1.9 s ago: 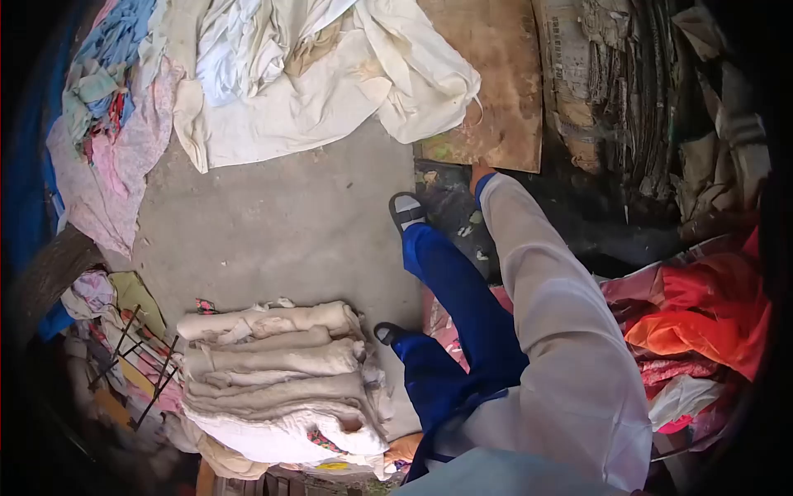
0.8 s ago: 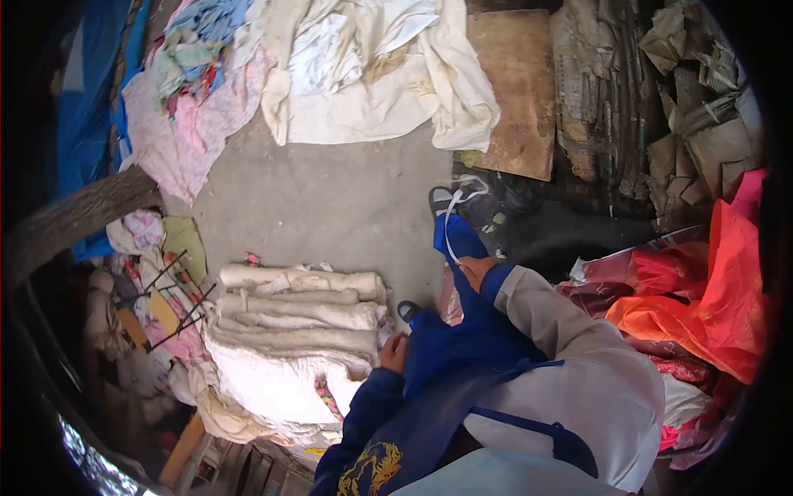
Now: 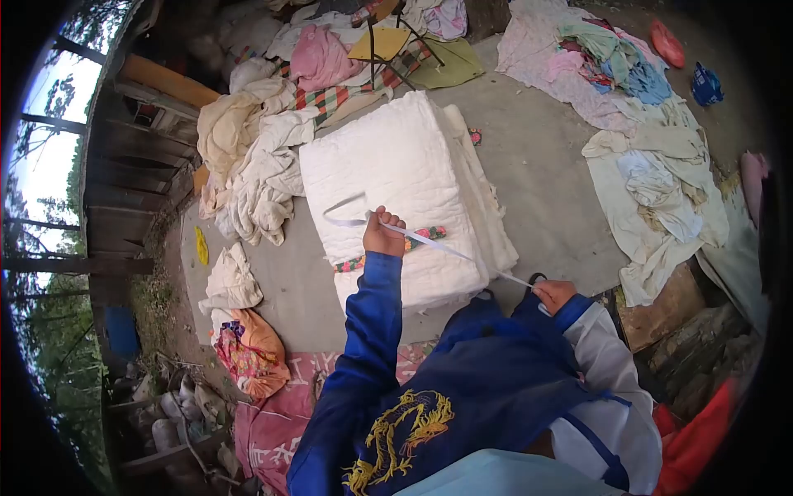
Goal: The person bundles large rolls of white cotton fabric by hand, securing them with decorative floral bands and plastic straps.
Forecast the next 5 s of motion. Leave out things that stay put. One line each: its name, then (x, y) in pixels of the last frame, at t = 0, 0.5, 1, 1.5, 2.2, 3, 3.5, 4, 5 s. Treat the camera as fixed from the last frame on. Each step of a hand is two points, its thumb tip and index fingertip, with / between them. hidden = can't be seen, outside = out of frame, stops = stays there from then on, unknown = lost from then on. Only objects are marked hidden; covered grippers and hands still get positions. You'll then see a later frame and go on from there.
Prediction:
white plastic strap: (428, 241) (444, 261) (533, 264) (470, 228) (579, 264) (612, 393) (621, 393) (620, 395) (627, 358)
left hand: (370, 211)/(381, 210) (276, 261)/(276, 265) (257, 273)/(257, 275) (332, 205)/(341, 204) (548, 346)/(564, 338) (603, 391)/(610, 382) (609, 394)/(615, 386) (610, 394)/(613, 388) (606, 367)/(604, 364)
right hand: (537, 291)/(539, 290) (592, 246)/(593, 244) (671, 245)/(671, 244) (641, 273)/(637, 285) (543, 361)/(573, 318) (611, 403)/(620, 392) (618, 402)/(621, 393) (617, 404)/(616, 398) (632, 364)/(624, 363)

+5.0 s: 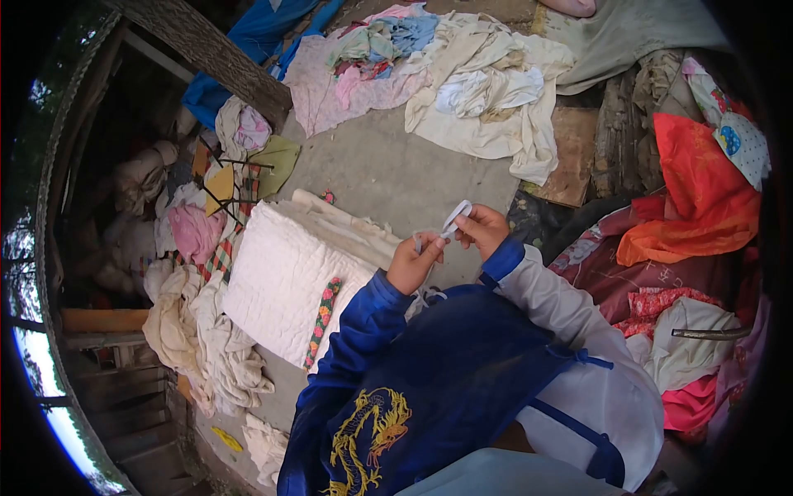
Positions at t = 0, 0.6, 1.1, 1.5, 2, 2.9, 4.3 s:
white plastic strap: (454, 218) (434, 242) (413, 227) (421, 230) (421, 222) (379, 241) (364, 233)
floral fabric band: (322, 320) (322, 320) (322, 320) (322, 320) (322, 320) (322, 320) (310, 332)
left hand: (440, 243)/(445, 242) (432, 233)/(437, 234) (415, 227)/(426, 223) (422, 235)/(437, 233) (424, 237)/(424, 221) (356, 228)/(365, 236) (304, 312)/(310, 314)
right hand: (460, 217)/(457, 223) (443, 235)/(446, 228) (444, 246)/(444, 253) (437, 252)/(437, 257) (445, 242)/(445, 258) (410, 251)/(411, 261) (373, 243)/(373, 246)

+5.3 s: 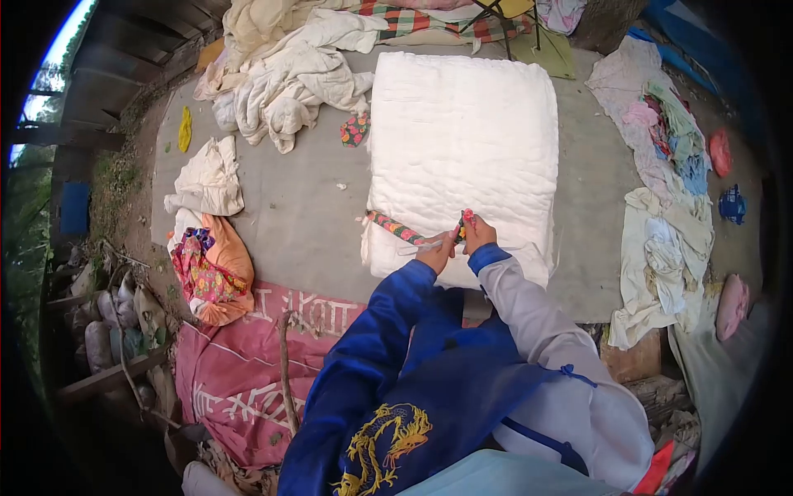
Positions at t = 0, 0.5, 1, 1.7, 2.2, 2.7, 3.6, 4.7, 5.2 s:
white plastic strap: (431, 243) (438, 231) (446, 216) (420, 222) (411, 200) (418, 222) (462, 317) (591, 228) (584, 191)
floral fabric band: (409, 234) (393, 214) (384, 222) (374, 213) (378, 215) (370, 218) (391, 219) (526, 212) hidden
left hand: (452, 232)/(453, 244) (428, 195)/(428, 200) (437, 232)/(443, 227) (418, 205)/(423, 211) (416, 205)/(423, 210) (416, 221)/(423, 218) (437, 241)/(443, 243) (572, 231)/(564, 237) (571, 206)/(568, 213)
right hand: (466, 218)/(465, 221) (441, 262)/(448, 260) (454, 197)/(461, 194) (428, 224)/(430, 252) (427, 210)/(426, 207) (415, 221)/(423, 219) (507, 272)/(511, 276) (627, 231)/(629, 218) (561, 252)/(558, 255)

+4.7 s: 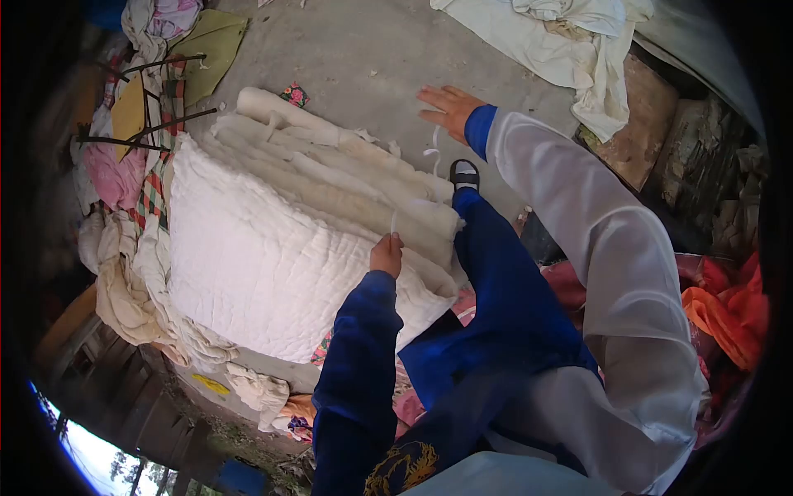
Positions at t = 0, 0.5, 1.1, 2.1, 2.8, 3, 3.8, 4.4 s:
white plastic strap: (415, 180) (376, 109) (428, 168) (407, 167) (379, 192) (374, 204) (436, 226) hidden
floral fabric band: (322, 350) hidden hidden hidden (453, 147) (433, 136) (417, 124) (386, 196)
left hand: (395, 235)/(398, 247) (384, 152)/(391, 162) (419, 169)/(413, 172) (414, 173)/(409, 174) (383, 209)/(387, 223) (369, 180)/(378, 196) (437, 237)/(438, 251) (418, 176)/(413, 178)
right hand: (454, 125)/(431, 112) (447, 169)/(449, 172) (422, 192)/(424, 197) (395, 184)/(396, 186) (480, 108)/(478, 116) (448, 98)/(444, 102) (433, 78)/(432, 83) (394, 163)/(391, 162)

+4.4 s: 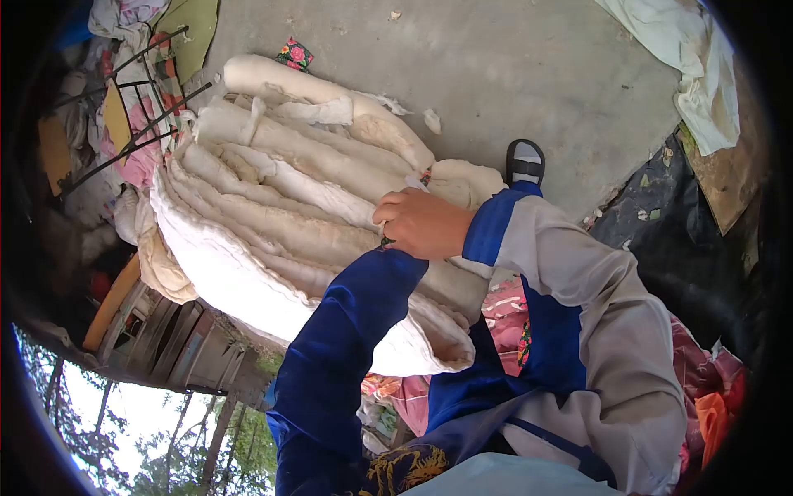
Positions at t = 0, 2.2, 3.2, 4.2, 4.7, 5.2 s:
white plastic strap: hidden (457, 204) (419, 203) (438, 236) (416, 160) hidden
floral fabric band: (419, 186) (381, 302) (426, 217) (412, 194) (445, 198) (434, 198)
stack of folded white cotton: (316, 217) (327, 240) (310, 225) (310, 225) (310, 225) (307, 204)
left hand: (447, 210)/(441, 206) (375, 323)/(373, 313) (397, 217)/(383, 193) (405, 220)/(415, 229) (430, 222)/(432, 233) (427, 236)/(421, 246)
right hand: (393, 233)/(391, 225) (509, 151)/(505, 161) (427, 229)/(430, 242) (450, 224)/(442, 229) (471, 198)/(473, 211) (451, 177)/(458, 173)

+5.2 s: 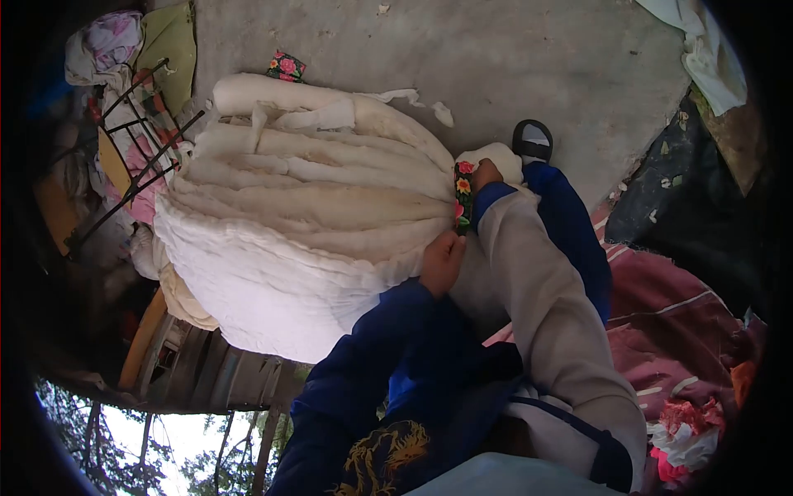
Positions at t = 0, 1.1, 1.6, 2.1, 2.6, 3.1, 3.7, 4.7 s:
white plastic strap: hidden (407, 134) (430, 130) (454, 182) (451, 190) (453, 200) hidden hidden
floral fabric band: (463, 198) (424, 142) (394, 162) (500, 141) (475, 143) (452, 157) (465, 167) (464, 184)
stack of folded white cotton: (325, 217) (313, 193) stops
left hand: (461, 240)/(456, 253) (438, 177)/(441, 185) (398, 154)/(416, 159) (459, 185)/(455, 177) (450, 184)/(448, 186) (451, 200)/(449, 198) (470, 168)/(454, 169) (453, 185)/(455, 181)
right hand: (473, 170)/(480, 164) (445, 163)/(441, 156) (450, 175)/(451, 176) (463, 173)/(460, 187) (457, 195)/(455, 180) (452, 208)/(458, 208) (463, 207)/(469, 204) (448, 189)/(449, 182)

